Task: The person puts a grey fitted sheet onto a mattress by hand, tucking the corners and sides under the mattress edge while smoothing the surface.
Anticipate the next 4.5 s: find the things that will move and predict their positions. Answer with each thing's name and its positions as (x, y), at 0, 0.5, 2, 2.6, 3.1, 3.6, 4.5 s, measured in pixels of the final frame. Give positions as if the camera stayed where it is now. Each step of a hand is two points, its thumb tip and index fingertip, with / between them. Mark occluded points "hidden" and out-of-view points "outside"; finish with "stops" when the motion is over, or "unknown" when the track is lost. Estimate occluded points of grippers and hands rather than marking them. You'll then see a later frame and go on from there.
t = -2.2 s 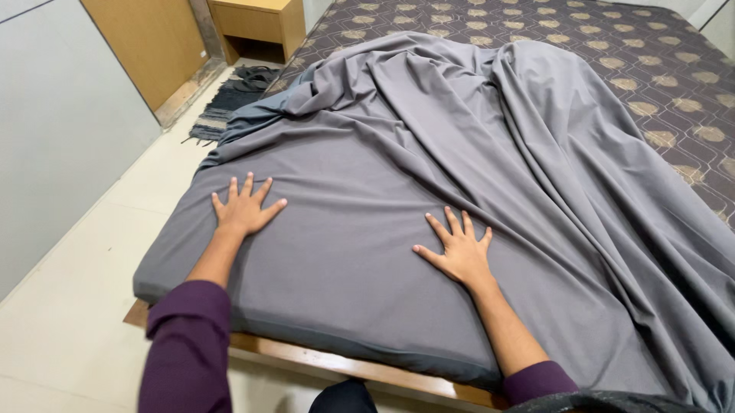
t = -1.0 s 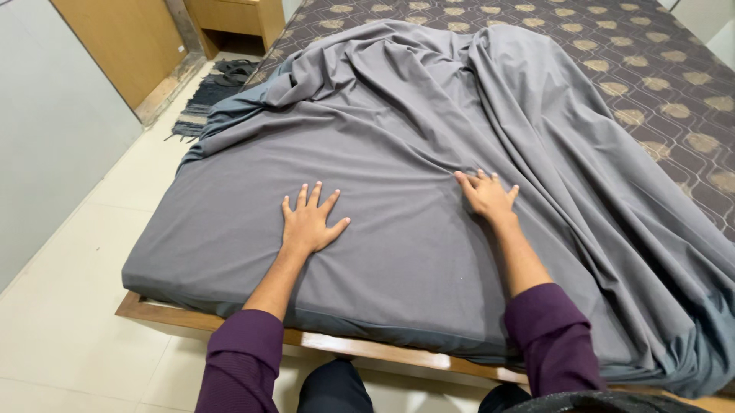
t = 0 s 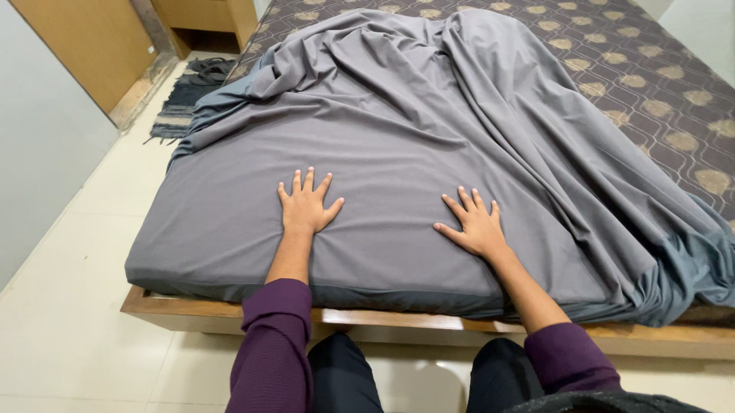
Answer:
grey fitted sheet: (396, 172) (402, 169) (384, 174) (393, 178) (397, 175) (415, 175) (448, 189)
left hand: (342, 202)/(328, 174) (343, 201)/(328, 175) (462, 243)/(441, 218) stops
right hand: (436, 228)/(446, 195) (440, 223)/(446, 197) (618, 247)/(640, 230) (634, 243)/(658, 227) (677, 244)/(687, 243) (647, 256)/(657, 264) (568, 333)/(568, 319)

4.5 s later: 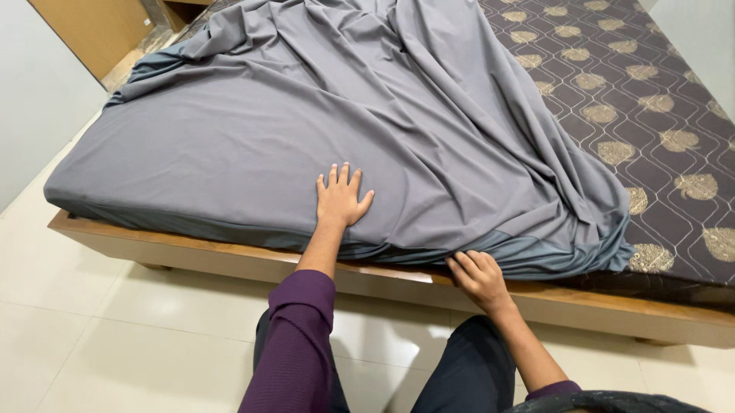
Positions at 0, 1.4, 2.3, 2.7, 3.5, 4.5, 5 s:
grey fitted sheet: (350, 135) (339, 132) (335, 133) (347, 132) stops
left hand: (371, 193)/(357, 169) (348, 281)/(342, 257) (340, 279)/(333, 253) (336, 279)/(333, 257) (333, 279)/(329, 254) (341, 286)/(334, 256) (293, 277)/(281, 246)
right hand: (453, 271)/(450, 258) (430, 272)/(444, 281) (473, 288)/(491, 282) (520, 290)/(533, 294) (391, 289)/(407, 266) (338, 286)/(357, 256) (315, 295)/(325, 258)

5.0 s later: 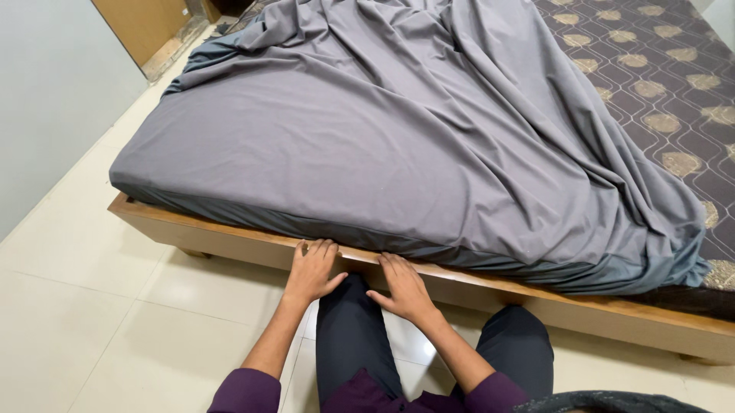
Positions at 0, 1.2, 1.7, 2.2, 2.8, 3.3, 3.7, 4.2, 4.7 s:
grey fitted sheet: (402, 132) (403, 140) (392, 125) (380, 127) (371, 124) (367, 122) (374, 126) stops
left hand: (345, 274)/(334, 243) (300, 262)/(292, 238) (407, 218)/(403, 188) (402, 217)/(394, 186) (401, 216)/(393, 185) (398, 216)/(389, 185) stops
right hand: (370, 292)/(380, 256) (347, 284)/(354, 250) (499, 248)/(504, 240) (541, 241)/(558, 243) (583, 254)/(585, 268) (581, 268)/(583, 281) (604, 280)/(616, 287) (626, 288)/(609, 275) (636, 283)/(636, 282)

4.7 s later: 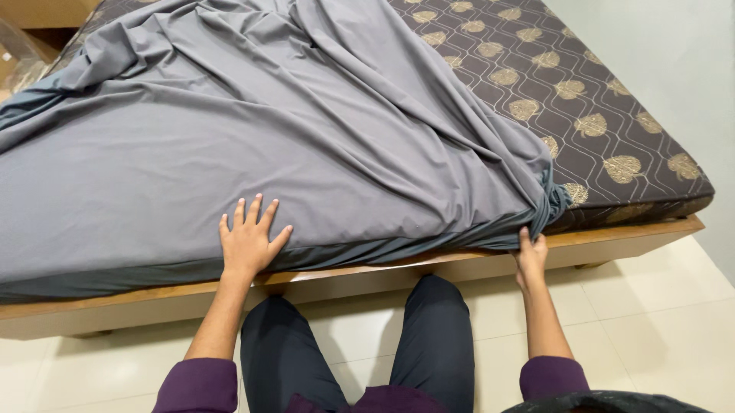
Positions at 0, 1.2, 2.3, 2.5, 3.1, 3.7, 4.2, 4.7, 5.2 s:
grey fitted sheet: (258, 140) (256, 154) (247, 151) (252, 148) (251, 154) (251, 154) (246, 155) (246, 158) (254, 153)
left hand: (288, 229)/(274, 200) (333, 283)/(323, 262) (339, 285)/(336, 270) (344, 293)/(344, 267) (348, 292)/(347, 269) (332, 294)/(330, 269) (344, 297)/(341, 265) (344, 295)/(339, 268) (304, 301)/(293, 279)
right hand: (525, 224)/(526, 223) (427, 274)/(452, 273) (412, 287)/(416, 263) (392, 293)/(392, 259) (417, 276)/(428, 259) (468, 261)/(488, 251) (466, 260)/(488, 252) (387, 290)/(393, 258) (372, 293)/(379, 267)

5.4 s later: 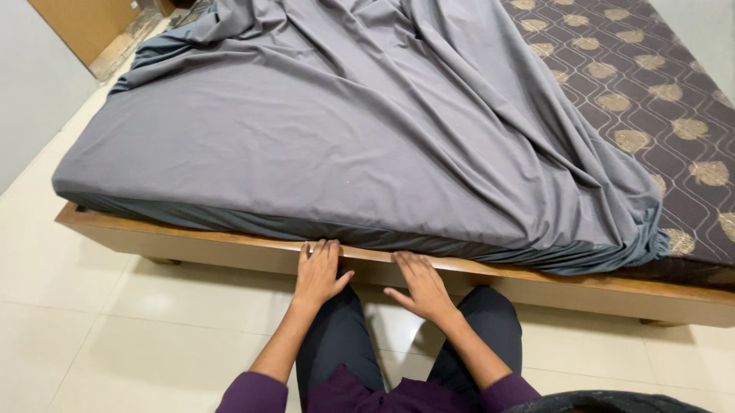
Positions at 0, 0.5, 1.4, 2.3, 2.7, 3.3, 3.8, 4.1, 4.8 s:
grey fitted sheet: (358, 132) (367, 132) (357, 130) (351, 122) (354, 122) (363, 125) (367, 125) (373, 126) (368, 118)
left hand: (350, 271)/(336, 240) (319, 262)/(310, 243) (255, 241)/(236, 217) (282, 152)/(265, 125) (284, 168)/(268, 141) (286, 169)/(270, 142) (303, 160)/(294, 135) (210, 151)/(191, 134) (270, 141)/(260, 121)
right hand: (388, 292)/(395, 256) (373, 272)/(380, 251) (276, 262)/(286, 223) (319, 170)/(330, 143) (389, 169)/(403, 147) (405, 173)/(418, 147) (401, 170)/(413, 145) (403, 170)/(415, 144) (408, 174)/(419, 148)

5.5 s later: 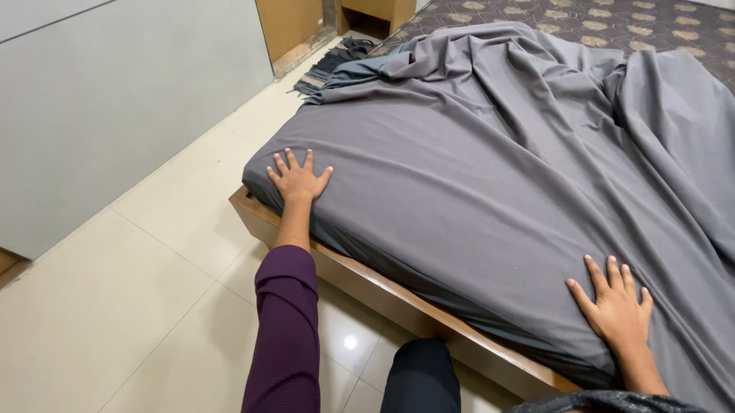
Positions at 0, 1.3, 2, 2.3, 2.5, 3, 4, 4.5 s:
grey fitted sheet: (511, 195) (543, 220) (570, 229) (577, 243) (600, 248) (521, 223) (529, 216) (545, 225)
left hand: (329, 168)/(307, 149) (506, 272)/(498, 268) (579, 318)/(565, 278) (568, 311)/(557, 274) (566, 309)/(555, 272) (561, 309)/(551, 272) (572, 317)/(563, 278) (571, 317)/(563, 278)
right hand: (569, 282)/(588, 254) (568, 289)/(590, 262) (653, 403)/(655, 379) outside outside outside outside (706, 294)/(723, 288)

